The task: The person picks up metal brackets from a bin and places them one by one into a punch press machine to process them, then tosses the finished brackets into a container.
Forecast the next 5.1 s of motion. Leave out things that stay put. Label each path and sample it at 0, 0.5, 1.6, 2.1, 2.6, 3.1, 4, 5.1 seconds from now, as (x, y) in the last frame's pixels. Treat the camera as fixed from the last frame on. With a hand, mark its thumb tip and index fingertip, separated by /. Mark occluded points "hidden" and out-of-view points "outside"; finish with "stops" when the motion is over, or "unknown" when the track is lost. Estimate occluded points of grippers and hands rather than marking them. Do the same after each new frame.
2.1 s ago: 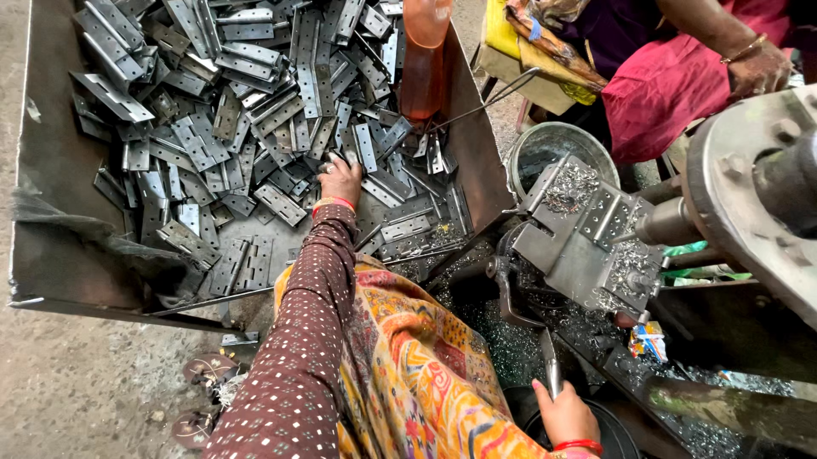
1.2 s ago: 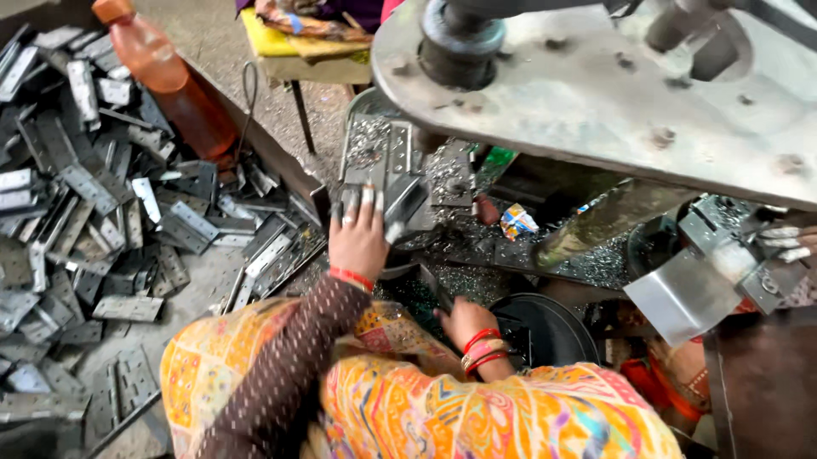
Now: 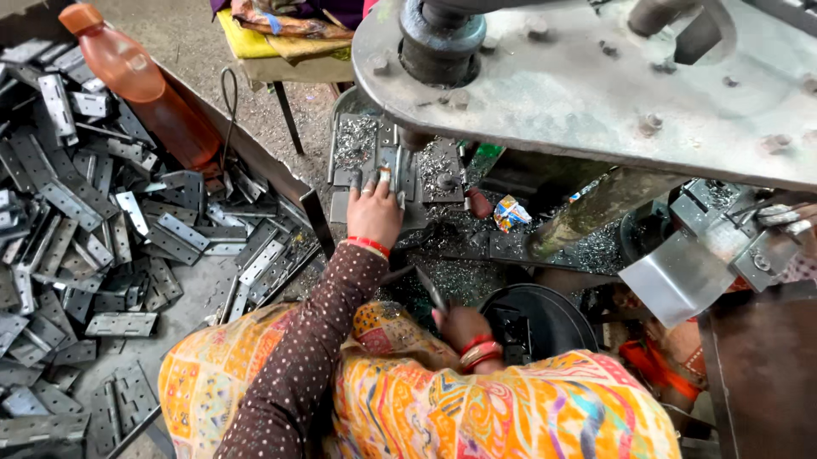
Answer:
steel hinge bracket: (396, 173) (393, 164) (395, 160) (403, 194) (404, 198) (395, 178) (395, 166) hidden
bent metal press lever: (425, 280) (428, 277) (427, 277) (427, 277) (426, 275) (425, 279) (427, 277) (443, 276)
left hand: (402, 205)/(390, 199) (398, 195)/(388, 192) (402, 193)/(391, 193) (397, 214)/(393, 207) (401, 227)/(388, 206) (398, 221)/(387, 205) (396, 195)/(389, 191) (272, 216)/(259, 199)
right hand: (434, 311)/(449, 311) (440, 310)/(460, 306) (439, 314)/(456, 314) (434, 307)/(452, 308) (434, 310)/(451, 309) (433, 308)/(447, 309) (439, 312)/(459, 311) (447, 309)/(465, 312)

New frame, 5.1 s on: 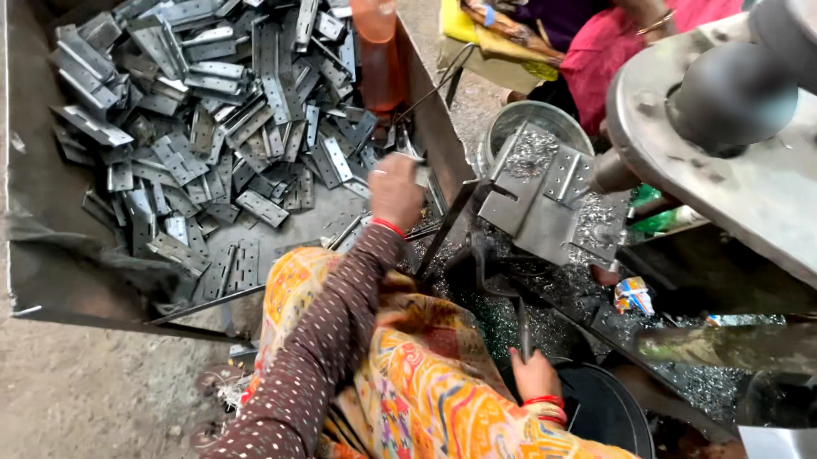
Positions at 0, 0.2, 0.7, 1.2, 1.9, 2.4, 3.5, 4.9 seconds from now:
steel hinge bracket: (363, 189) (363, 189) (334, 160) (566, 239) (568, 225) (572, 228) (575, 202) (569, 264)
bent metal press lever: (522, 316) (519, 314) (516, 317) (515, 315) (508, 318) (502, 322) (506, 318) (512, 316)
left hand: (414, 185)/(412, 166) (345, 179)/(310, 160) (333, 169)/(304, 151) (526, 257)/(514, 218) (530, 250)/(521, 231) (527, 244)/(521, 227) (542, 221)/(532, 212) (530, 258)/(528, 249)

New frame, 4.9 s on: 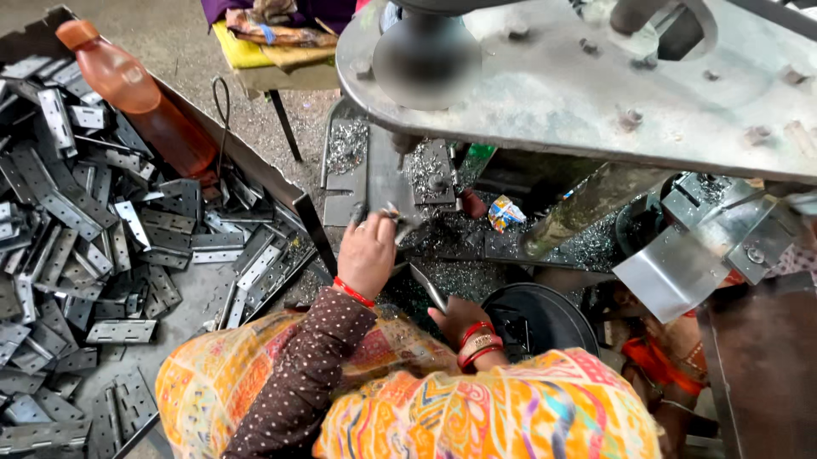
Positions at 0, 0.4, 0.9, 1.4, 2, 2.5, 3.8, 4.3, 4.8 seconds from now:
steel hinge bracket: (388, 219) (374, 195) (389, 182) (391, 174) (390, 162) (387, 154) hidden hidden hidden
left hand: (393, 226)/(388, 219) (380, 216)/(363, 191) (389, 208)/(381, 191) (389, 205)/(384, 194) (392, 195)/(386, 190) (390, 193)/(386, 189) (169, 220)/(176, 215) (196, 278)/(199, 260) (209, 272)/(182, 234)

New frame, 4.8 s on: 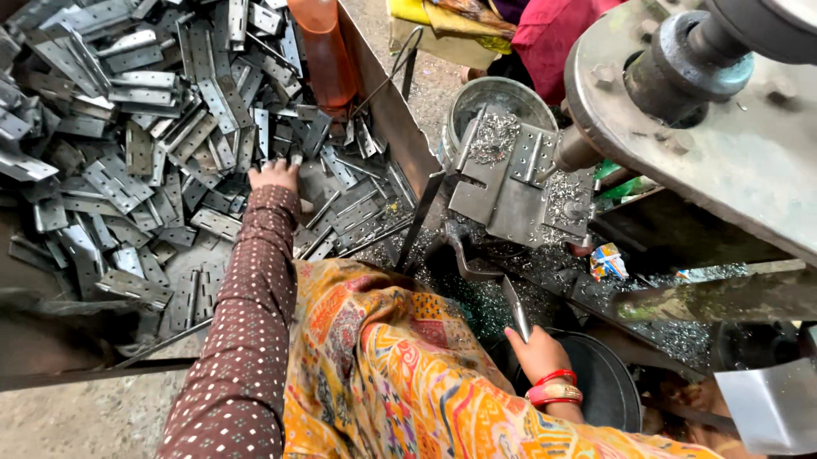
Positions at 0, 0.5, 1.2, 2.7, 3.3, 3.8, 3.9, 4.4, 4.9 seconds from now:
wire loop rake: (392, 73) (392, 73) (382, 76) (169, 139) (114, 93) (167, 211) (163, 178) (143, 23) (214, 122)
left hand: (307, 206)/(299, 162) (297, 196)/(290, 169) (377, 87)/(398, 64) (182, 177)/(155, 161) (158, 183)/(138, 164) (190, 307)/(164, 274) (190, 264)/(170, 242) (182, 66)/(156, 43) (211, 176)/(206, 168)

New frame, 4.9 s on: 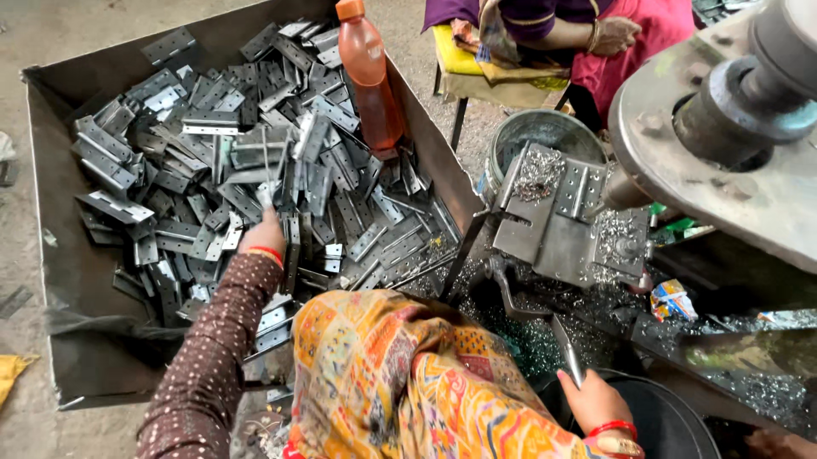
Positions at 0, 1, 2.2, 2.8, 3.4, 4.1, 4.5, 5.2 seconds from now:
steel hinge bracket: hidden hidden hidden hidden hidden hidden (303, 278) (348, 279)
bent metal press lever: (562, 335) (557, 334) (555, 340) (553, 338) (553, 337) (552, 339) (552, 340) (550, 351)
wire loop rake: (272, 170) (259, 165) (292, 256) (276, 247) (384, 161) (421, 102) stops
left hand: (270, 220)/(265, 212) (266, 215)/(255, 202) (288, 340)/(281, 309) (265, 325)/(258, 298) (376, 236)/(362, 203) (335, 187)/(319, 165) (305, 273)/(289, 248) (342, 285)/(356, 277)
right hand: (560, 371)/(577, 383) (555, 372)/(577, 382) (554, 379)/(572, 389) (552, 379)/(569, 390) (550, 377)/(568, 387) (548, 380)/(567, 390) stops

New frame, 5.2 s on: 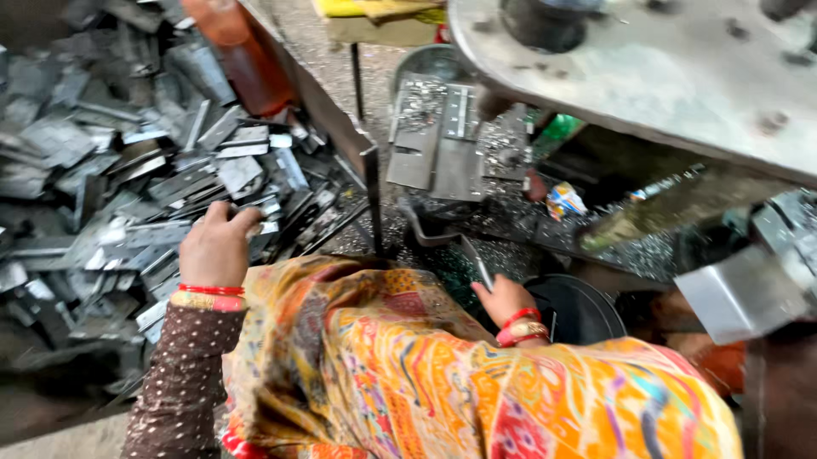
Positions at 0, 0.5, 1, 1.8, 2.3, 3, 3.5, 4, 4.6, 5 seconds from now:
steel hinge bracket: (250, 219) (461, 169) (458, 156) (462, 140) (461, 133) (461, 120) (440, 126) (453, 188) (444, 173) (441, 176)
bent metal press lever: (472, 255) (467, 254) (467, 259) (466, 266) stops
left hand: (246, 226)/(259, 215) (444, 201)/(442, 176) (447, 189)/(446, 174) (454, 175)/(449, 170) (453, 163)/(450, 153) (462, 150)/(454, 148) (443, 153)/(440, 140) (437, 207)/(436, 195) (456, 186)/(438, 161) (434, 203)/(428, 181)
right hand: (473, 283)/(494, 290) (471, 285)/(490, 292) (472, 293)/(491, 301) (467, 290)/(480, 291) (466, 295)/(480, 299) (467, 288)/(482, 291) (471, 288)/(483, 295) (461, 285)/(474, 291) (455, 289)/(469, 296) (464, 283)/(479, 290)

